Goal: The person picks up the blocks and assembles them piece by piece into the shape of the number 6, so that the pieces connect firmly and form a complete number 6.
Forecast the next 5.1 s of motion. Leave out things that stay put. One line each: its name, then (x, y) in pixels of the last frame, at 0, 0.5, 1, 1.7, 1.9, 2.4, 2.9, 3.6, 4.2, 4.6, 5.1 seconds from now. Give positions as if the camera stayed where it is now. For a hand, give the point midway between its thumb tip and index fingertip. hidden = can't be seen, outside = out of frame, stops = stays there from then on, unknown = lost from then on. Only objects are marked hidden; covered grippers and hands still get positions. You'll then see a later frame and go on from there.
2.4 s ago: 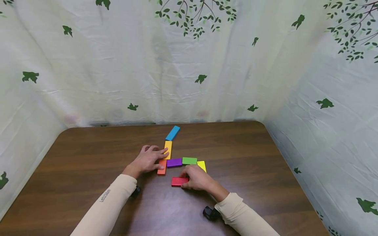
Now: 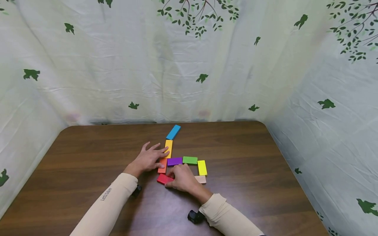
plain wooden block: (200, 180) (200, 180) (200, 180) (200, 180) (200, 180) (196, 180) (195, 180) (190, 184) (183, 189) (180, 188) (179, 188)
right hand: (161, 182) (160, 183) (160, 183) (166, 179) (173, 180) (186, 182) (186, 181) (182, 184) (174, 190) (170, 189) (169, 188)

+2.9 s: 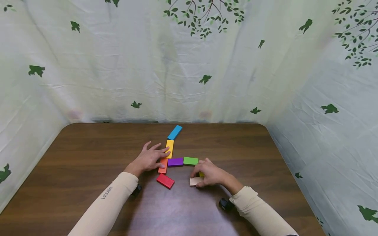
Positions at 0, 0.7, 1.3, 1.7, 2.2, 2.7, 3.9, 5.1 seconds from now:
plain wooden block: (197, 182) (192, 185) (184, 190) stops
bright yellow block: (201, 174) (201, 174) (201, 174) (201, 174) (201, 174) (199, 168) (202, 170) (199, 182)
right hand: (188, 182) (183, 185) (175, 190) (172, 189) (171, 189) (186, 172) (197, 171) (193, 181)

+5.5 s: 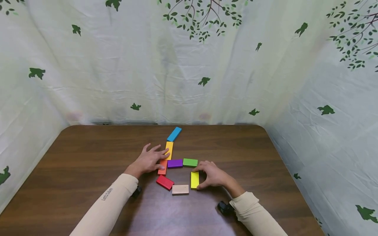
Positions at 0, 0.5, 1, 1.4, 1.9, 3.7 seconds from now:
right hand: (189, 180) (187, 181) (187, 176) (187, 163) (188, 162) unknown

